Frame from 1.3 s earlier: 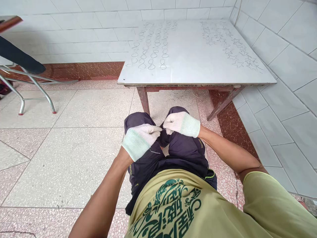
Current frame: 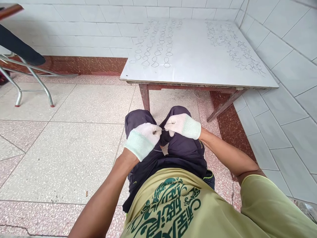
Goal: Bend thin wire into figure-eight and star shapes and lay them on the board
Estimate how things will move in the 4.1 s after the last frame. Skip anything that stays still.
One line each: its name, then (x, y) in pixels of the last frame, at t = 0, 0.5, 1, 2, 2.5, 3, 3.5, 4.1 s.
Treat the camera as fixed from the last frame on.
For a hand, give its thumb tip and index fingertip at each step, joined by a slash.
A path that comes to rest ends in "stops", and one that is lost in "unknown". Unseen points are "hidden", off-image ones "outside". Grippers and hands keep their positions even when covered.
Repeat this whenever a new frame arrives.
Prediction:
thin silver wire: (163, 130) (162, 130) (162, 130) (157, 146) (157, 140) (156, 138) (157, 132) (158, 135)
left hand: (158, 131)/(156, 141) (157, 132)/(159, 141) (159, 130)/(161, 129) (159, 135)/(159, 137) (157, 128)/(158, 133) (149, 123)/(152, 124) (153, 131)/(156, 128) (153, 129)/(156, 127)
right hand: (166, 126)/(169, 133) (163, 128)/(169, 134) (164, 126)/(170, 134) (164, 132)/(167, 139) (162, 125)/(162, 134) (164, 126)/(163, 135) (163, 129)/(163, 135) (161, 130)/(161, 137)

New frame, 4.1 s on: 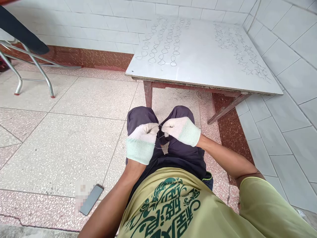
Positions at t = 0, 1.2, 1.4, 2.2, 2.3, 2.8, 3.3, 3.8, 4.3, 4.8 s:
left hand: (156, 127)/(158, 125) (160, 133)/(161, 130) (160, 132)/(161, 129) (160, 127)/(161, 132) (159, 129)/(161, 131) (161, 128)/(160, 129) (155, 128)/(156, 127) (158, 130)/(160, 129) (158, 132)/(161, 129) (156, 132)/(160, 137)
right hand: (164, 128)/(164, 136) (167, 128)/(167, 137) (167, 128)/(167, 137) (167, 130)/(167, 137) (166, 130)/(167, 137) (165, 126)/(166, 133) (160, 126)/(159, 131) (159, 124)/(160, 130) (161, 125)/(161, 129) (163, 126)/(164, 132)

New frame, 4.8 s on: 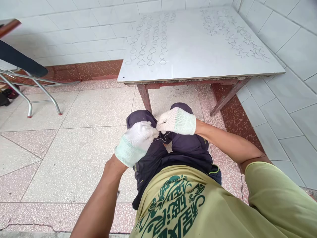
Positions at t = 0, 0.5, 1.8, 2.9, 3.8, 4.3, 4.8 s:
thin silver wire: (161, 136) (160, 128) (161, 130) (159, 130) (156, 133) (157, 137) (159, 139)
left hand: (154, 134)/(159, 138) (153, 129)/(159, 130) (153, 127)/(156, 130) (150, 128)/(153, 133) (150, 127)/(153, 130) (155, 133)/(153, 136) (156, 136)/(155, 137)
right hand: (159, 127)/(161, 133) (157, 118)/(157, 126) (160, 122)/(159, 127) (160, 123)/(163, 129) (160, 122)/(162, 128) (159, 127)/(159, 130) (160, 130)/(158, 132)

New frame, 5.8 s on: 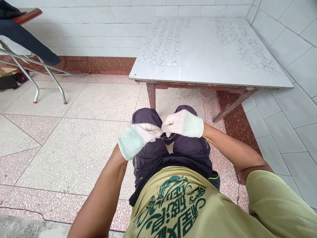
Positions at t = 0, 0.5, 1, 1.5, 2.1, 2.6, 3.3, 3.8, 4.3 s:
thin silver wire: (164, 136) (159, 127) (161, 124) (159, 123) (159, 125) (158, 128) (160, 130) (162, 129) (161, 128)
left hand: (163, 132)/(160, 133) (158, 122)/(157, 123) (158, 125)/(158, 128) (159, 129)/(156, 132) (161, 131)/(156, 137) (161, 134)/(154, 141) (158, 137)/(156, 140) (163, 133)/(157, 142) (158, 131)/(159, 134)
right hand: (165, 129)/(163, 133) (161, 131)/(164, 127) (161, 130)/(166, 127) (160, 130)/(165, 126) (160, 130)/(166, 131) (162, 132)/(166, 134) (164, 135)/(167, 138) (162, 135)/(166, 142) (164, 132)/(165, 138)

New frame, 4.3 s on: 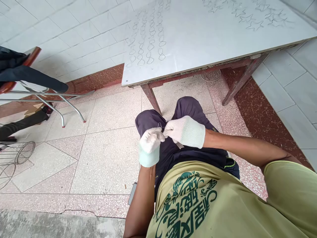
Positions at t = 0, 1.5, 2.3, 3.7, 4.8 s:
left hand: (156, 134)/(160, 134) (155, 129)/(155, 126) (160, 131)/(159, 128) (158, 129)/(156, 129) (163, 133)/(163, 130)
right hand: (165, 132)/(168, 137) (166, 121)/(170, 121) (165, 128)/(173, 131) (166, 133)/(167, 140) (166, 132)/(172, 137)

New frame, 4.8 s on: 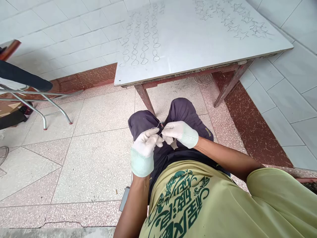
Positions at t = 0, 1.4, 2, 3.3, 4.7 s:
thin silver wire: (159, 129) (161, 133) (162, 136) (158, 131) (166, 140)
left hand: (157, 133)/(158, 130) (157, 133)/(159, 133) (158, 137)/(160, 135) (161, 136)/(160, 134) (168, 140)/(165, 140)
right hand: (160, 132)/(166, 137) (162, 137)/(170, 140) (163, 138)/(172, 141) (167, 132)/(166, 135) (166, 135)/(171, 142)

